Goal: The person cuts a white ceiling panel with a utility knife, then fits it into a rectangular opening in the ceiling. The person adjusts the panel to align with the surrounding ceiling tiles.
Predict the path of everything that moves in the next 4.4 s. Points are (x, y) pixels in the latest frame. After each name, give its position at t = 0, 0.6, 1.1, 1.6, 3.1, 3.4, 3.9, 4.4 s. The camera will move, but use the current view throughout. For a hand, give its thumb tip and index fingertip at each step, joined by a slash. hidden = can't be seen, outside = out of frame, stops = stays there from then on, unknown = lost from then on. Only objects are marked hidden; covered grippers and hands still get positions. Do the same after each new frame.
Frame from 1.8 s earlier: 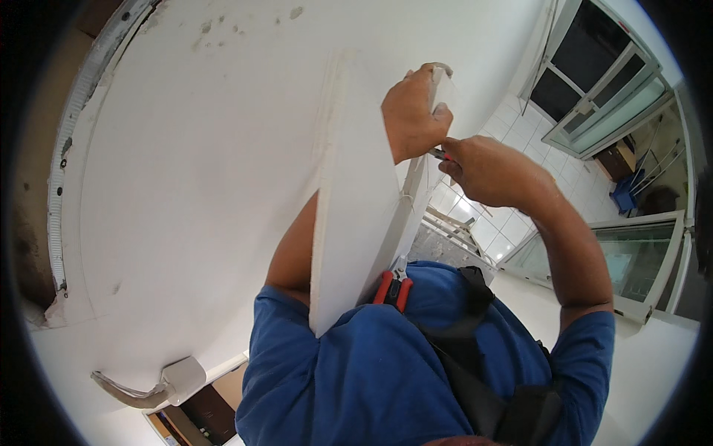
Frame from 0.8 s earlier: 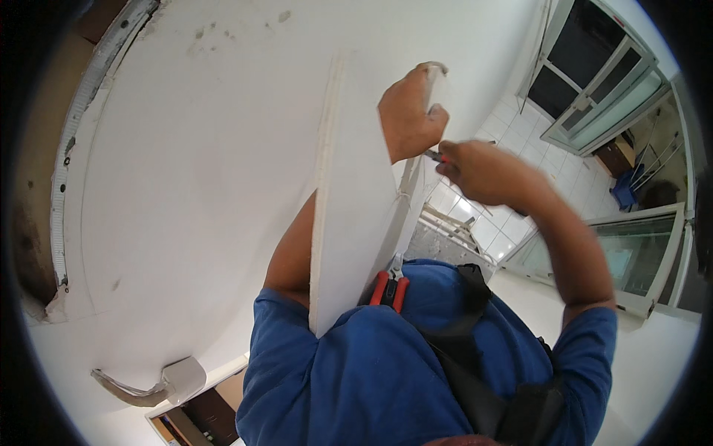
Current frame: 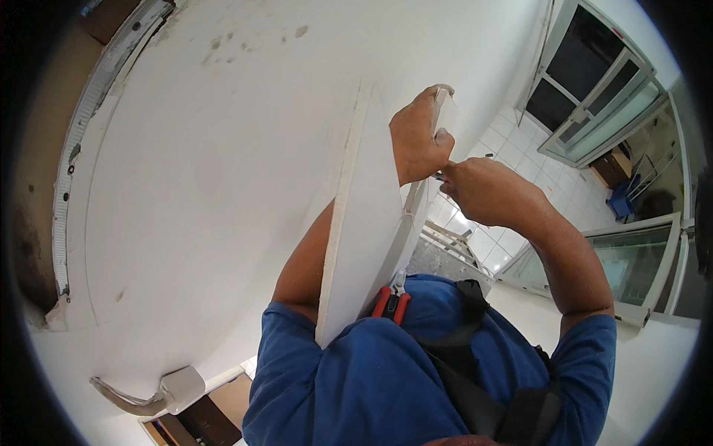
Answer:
white notched drywall panel: (371, 232) (373, 229) (377, 230) (373, 230) (355, 235) (353, 235) (348, 234) (355, 230)
red and black utility knife: (443, 178) (447, 188) (448, 180) (443, 190) (441, 199) (435, 192) (429, 181) (429, 179)
left hand: (436, 129)/(441, 94) (446, 132)/(451, 96) (444, 133)/(450, 96) (443, 131)/(448, 94) (417, 142)/(411, 128) (416, 139)/(408, 128) (412, 137)/(406, 127) (419, 134)/(413, 126)
right hand: (441, 192)/(449, 183) (441, 196)/(452, 193) (441, 190)/(454, 186) (439, 196)/(450, 194) (435, 205)/(444, 203) (434, 202)/(446, 198) (429, 192)/(440, 188) (429, 191)/(442, 186)

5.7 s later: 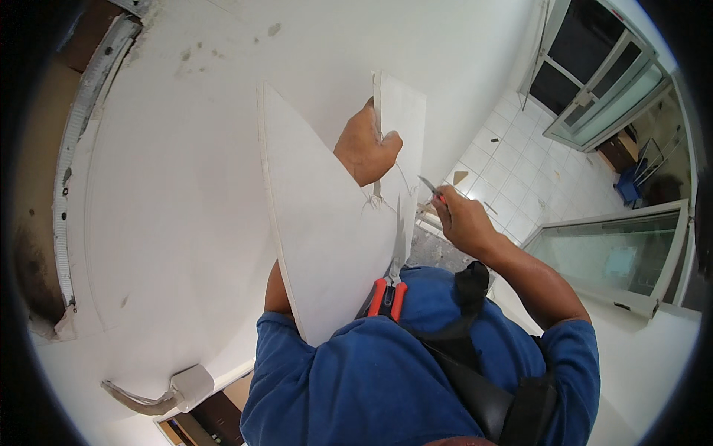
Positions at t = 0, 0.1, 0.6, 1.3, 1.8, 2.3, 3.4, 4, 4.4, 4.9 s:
white notched drywall panel: (343, 226) (345, 228) (343, 230) (346, 225) (347, 226) (338, 231) (338, 233) (338, 225) (340, 227) (326, 229)
red and black utility knife: (440, 197) (437, 191) (425, 190) (417, 168) (427, 180) (427, 193) (422, 187) (413, 174) (419, 185) (432, 216)
left hand: (393, 133)/(389, 106) (395, 136)/(390, 110) (398, 134)/(394, 105) (406, 134)/(403, 105) (413, 138)/(408, 113) (395, 136)/(390, 107) (395, 137)/(390, 107) (397, 134)/(393, 106) (402, 136)/(396, 105) (379, 136)/(372, 116)
right hand: (432, 202)/(438, 196) (429, 197)/(435, 191) (417, 194)/(425, 189) (420, 177)/(428, 175) (430, 191)/(439, 189) (423, 198)/(432, 197) (421, 194)/(431, 192) (417, 186)/(424, 181) (418, 195)/(428, 193) (430, 215)/(438, 213)

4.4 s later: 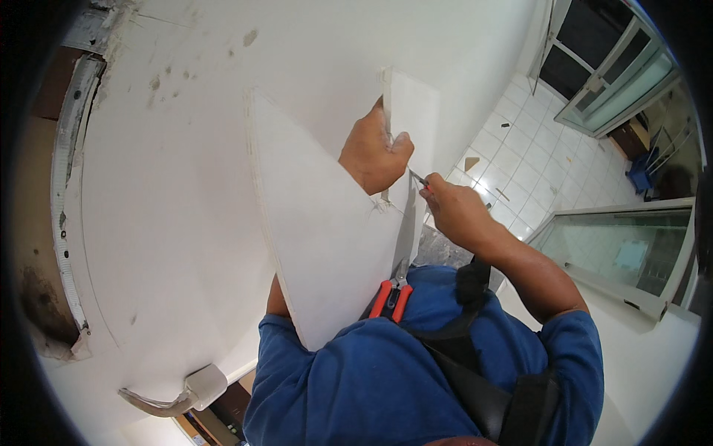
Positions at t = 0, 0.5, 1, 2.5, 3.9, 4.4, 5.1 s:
white notched drywall panel: (343, 232) (329, 233) (331, 239) (335, 233) (329, 225) stops
red and black utility knife: (426, 184) (439, 215) (424, 191) (432, 195) (415, 192) (409, 211) (392, 201)
left hand: (405, 135)/(398, 101) (381, 136)/(374, 113) (391, 145)/(385, 120) (403, 146)/(397, 122) (389, 138)/(386, 116) (383, 142)/(375, 123) (382, 144)/(378, 126)
right hand: (425, 194)/(435, 192) (438, 214)/(446, 211) (421, 198)/(429, 195) (430, 204)/(442, 201) (414, 196)/(418, 192) (408, 221)/(416, 213) (410, 215)/(414, 211)

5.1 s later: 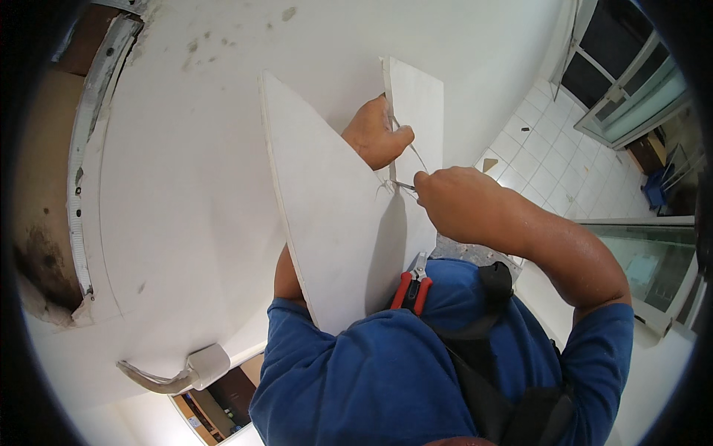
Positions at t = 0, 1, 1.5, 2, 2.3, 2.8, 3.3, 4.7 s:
white notched drywall panel: (351, 212) (365, 213) (356, 212) (369, 215) stops
red and black utility knife: (414, 188) (431, 201) (420, 198) (434, 202) (426, 198) (433, 206) stops
left hand: (407, 131)/(404, 115) (433, 137)/(427, 116) (415, 134)/(410, 112) (432, 137)/(421, 118) stops
right hand: (433, 203)/(436, 200) (438, 214)/(450, 208) (418, 209)/(429, 206) (438, 217)/(452, 215) (434, 210)/(444, 204) (433, 217)/(443, 211) (446, 219)/(457, 214) (443, 221)/(455, 217)

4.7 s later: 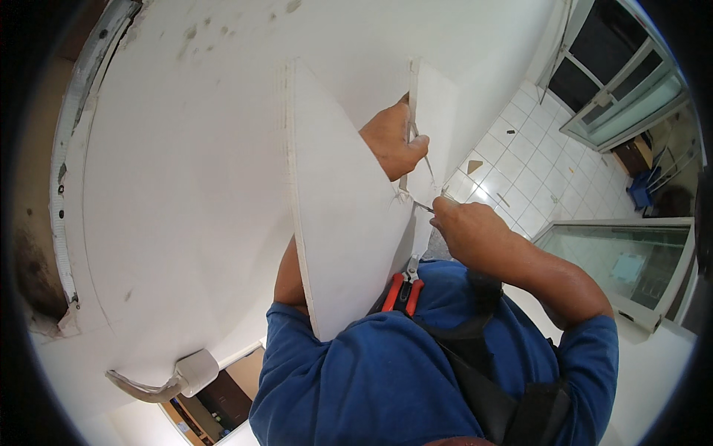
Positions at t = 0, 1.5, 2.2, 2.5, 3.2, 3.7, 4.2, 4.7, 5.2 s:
white notched drywall panel: (360, 217) (357, 222) (345, 214) (346, 217) (372, 226) (355, 229) (355, 232) (355, 232) (368, 228)
red and black utility knife: (430, 210) (433, 217) (419, 210) (423, 212) (471, 198) (461, 188) (461, 188) (463, 187) (470, 194)
small triangular drywall offcut: hidden hidden hidden (409, 179) (412, 179) (417, 198) (414, 187) (393, 191) (423, 139)
left hand: (424, 140)/(415, 118) (426, 145)/(424, 116) (413, 135)/(408, 110) (424, 140)/(415, 114) (398, 147)/(386, 128) (416, 187)/(416, 171) (425, 197)/(418, 187) (404, 196)/(393, 194) (428, 126)/(410, 100)
right hand: (436, 224)/(448, 220) (440, 232)/(449, 227) (426, 220)/(432, 216) (421, 222)/(425, 215) (472, 167)/(466, 171) (451, 156)/(447, 157) (447, 157)/(452, 163) (449, 158)/(453, 165) (461, 163)/(463, 170)

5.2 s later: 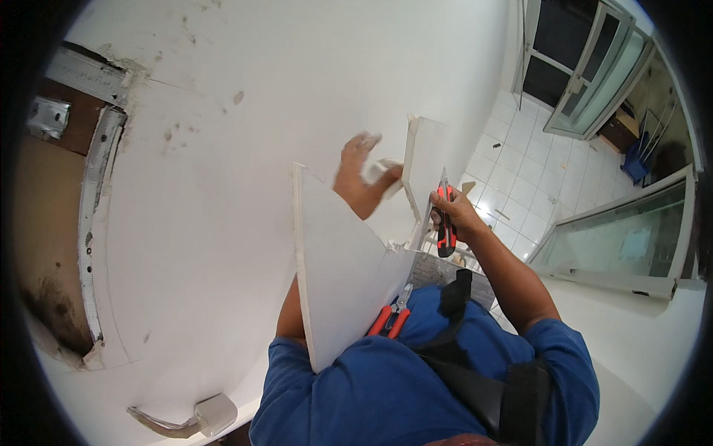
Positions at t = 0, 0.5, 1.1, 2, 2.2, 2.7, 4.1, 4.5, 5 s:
white notched drywall panel: (356, 268) (349, 258) (235, 41) hidden hidden hidden hidden hidden hidden
red and black utility knife: (446, 219) (450, 209) (449, 141) (127, 19) hidden hidden (113, 54) (112, 59) (120, 46)
left hand: (386, 167)/(370, 145) (325, 217)/(326, 211) (127, 270)/(137, 253) (59, 328)/(59, 284) (46, 302)/(52, 258) (40, 294)/(45, 240) (55, 336)/(71, 301) unknown
right hand: (430, 192)/(436, 198) (434, 181)/(442, 187) (438, 110)/(443, 89) unknown

